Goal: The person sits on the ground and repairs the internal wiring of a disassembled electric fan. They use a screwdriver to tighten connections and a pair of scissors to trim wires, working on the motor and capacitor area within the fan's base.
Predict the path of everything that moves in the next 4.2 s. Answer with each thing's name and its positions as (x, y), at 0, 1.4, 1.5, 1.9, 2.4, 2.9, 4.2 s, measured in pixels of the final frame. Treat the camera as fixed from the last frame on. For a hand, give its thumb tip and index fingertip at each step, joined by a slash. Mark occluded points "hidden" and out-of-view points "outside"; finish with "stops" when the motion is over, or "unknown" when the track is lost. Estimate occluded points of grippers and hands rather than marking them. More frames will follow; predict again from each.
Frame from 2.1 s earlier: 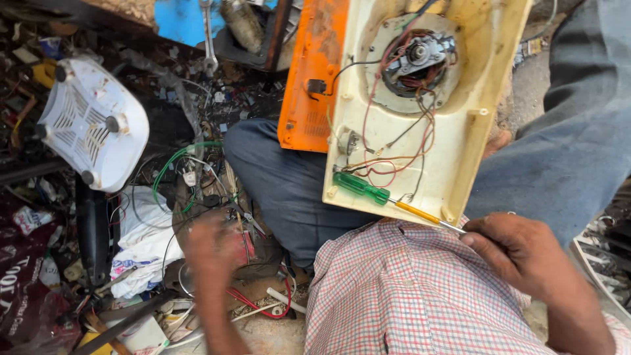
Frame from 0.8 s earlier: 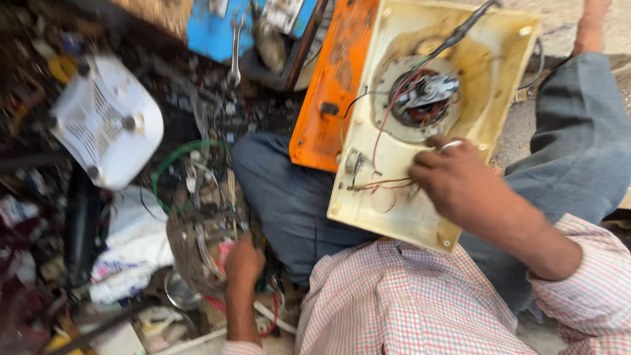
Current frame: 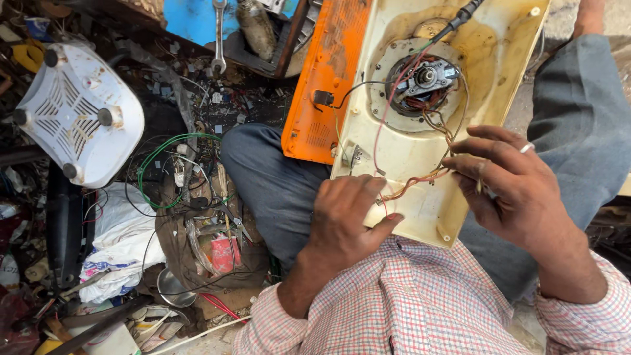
cream plastic appliance housing with motor and wires: (434, 113) (404, 140) (397, 140) (376, 138) (371, 138) (368, 137) (417, 141)
left hand: (396, 220)/(382, 177) (327, 182)/(318, 163) (340, 188)/(307, 150) (346, 172)/(323, 116) (341, 172)/(318, 115) (340, 169)/(313, 111) (344, 177)/(307, 134)
right hand: (462, 181)/(451, 161) (386, 163)/(392, 155) (386, 158)/(393, 150) (384, 161)/(383, 149) (377, 162)/(382, 151) (379, 164)/(382, 152) (399, 189)/(377, 161)

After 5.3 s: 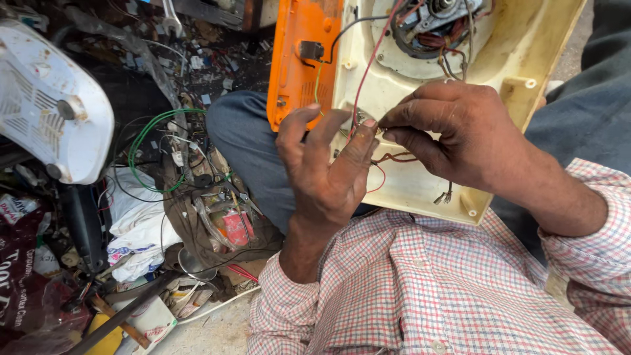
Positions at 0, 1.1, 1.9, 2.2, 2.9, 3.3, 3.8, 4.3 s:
cream plastic appliance housing with motor and wires: (444, 74) (441, 78) (432, 85) (435, 84) (445, 82) (440, 82) (445, 82) (447, 80)
left hand: (375, 143)/(371, 124) (324, 129)/(302, 104) (333, 138)/(301, 107) (337, 137)/(304, 106) (375, 149)/(378, 133) (353, 146)/(357, 132) (331, 139)/(325, 115) (337, 136)/(328, 112)
right hand: (393, 143)/(390, 125) (387, 123)/(391, 115) (373, 139)/(383, 126) (374, 141)/(380, 130) (400, 146)/(399, 131) (386, 142)/(387, 130) (376, 136)/(385, 131) (379, 128)/(381, 125)

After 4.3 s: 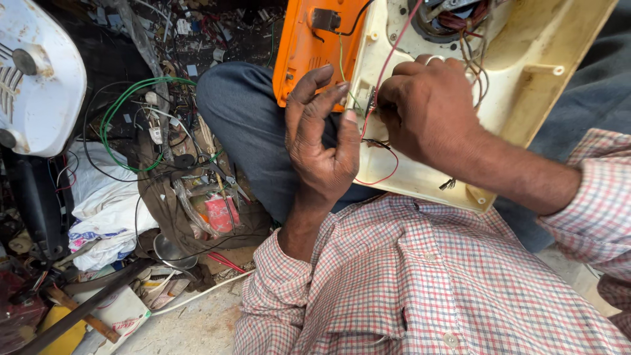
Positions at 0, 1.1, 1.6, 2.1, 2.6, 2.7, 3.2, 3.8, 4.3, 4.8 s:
cream plastic appliance housing with motor and wires: (468, 64) (473, 61) (478, 61) (478, 61) (463, 63) (461, 61) (464, 62) (438, 43) (442, 44) (465, 38)
left hand: (349, 116)/(343, 89) (351, 108)/(327, 73) (374, 141)/(376, 120) (371, 133)/(375, 115) (352, 119)/(337, 83) (348, 119)/(335, 85) (340, 145)/(351, 125) (342, 104)/(327, 74) (341, 100)/(320, 56) (343, 113)/(320, 74)
right hand: (387, 113)/(389, 110) (423, 158)/(417, 132) (510, 105)/(511, 97) (536, 88)/(528, 84) (390, 118)/(392, 108) (395, 123)/(395, 114) (377, 115)/(379, 105) (363, 101)/(372, 88) (382, 96)/(387, 88) (423, 91)/(420, 66)

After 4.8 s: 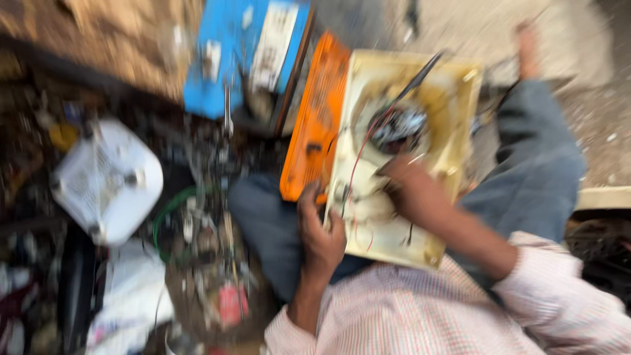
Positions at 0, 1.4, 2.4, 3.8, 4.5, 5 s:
cream plastic appliance housing with motor and wires: (402, 158) (406, 167) (407, 163) (402, 171) stops
left hand: (331, 209)/(313, 184) (347, 240)/(335, 208) (369, 225)/(362, 216) (346, 239)/(339, 220) (340, 232)/(346, 219) (340, 235)/(346, 222)
right hand: (386, 191)/(380, 176) (381, 230)/(376, 211) (409, 216)/(396, 206) (395, 236)/(393, 222) (401, 208)/(389, 193) (400, 210)/(388, 194)

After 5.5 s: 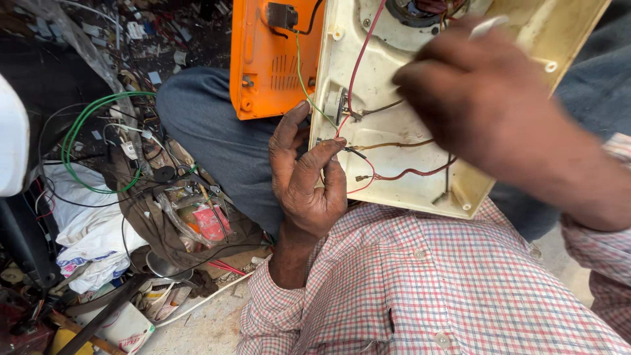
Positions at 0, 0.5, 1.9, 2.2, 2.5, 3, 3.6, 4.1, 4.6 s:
cream plastic appliance housing with motor and wires: (444, 64) (440, 52) (428, 32) (428, 26) (428, 26) (443, 28) (443, 38) (436, 37) (428, 38)
dark metal scissors: hidden hidden hidden (198, 184) (199, 182) (166, 219) (344, 174) (349, 141) (324, 137)
left hand: (332, 154)/(342, 141) (326, 148)/(335, 134) (253, 192)/(245, 185) (229, 179)/(202, 179) (216, 178)/(192, 182) (173, 216)/(170, 209) (345, 172)/(336, 166) (350, 145)/(343, 134) (335, 133)/(327, 131)
right hand: (410, 104)/(409, 82) (398, 109)/(399, 93) (427, 57)/(424, 52) (420, 66)/(420, 55) (416, 74)/(416, 64) (407, 89)/(403, 73) (402, 96)/(401, 78) stops

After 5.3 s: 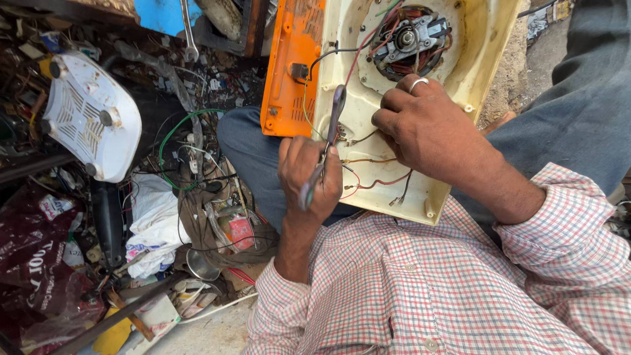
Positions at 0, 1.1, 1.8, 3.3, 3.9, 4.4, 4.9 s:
cream plastic appliance housing with motor and wires: (409, 94) (414, 114) (414, 111) (409, 95) (409, 92) (407, 91) (414, 87)
dark metal scissors: (324, 150) (347, 188) (340, 176) (339, 134) (339, 144) (337, 141) (339, 146)
left hand: (331, 150)/(325, 151) (355, 188)/(349, 192) (343, 175)/(337, 175) (346, 136)/(341, 142) (343, 144)/(336, 146) (341, 142)/(334, 144) (341, 148)/(334, 146)
right hand: (382, 137)/(386, 122) (382, 184)/(379, 170) (362, 163)/(363, 150) (369, 135)/(369, 118) stops

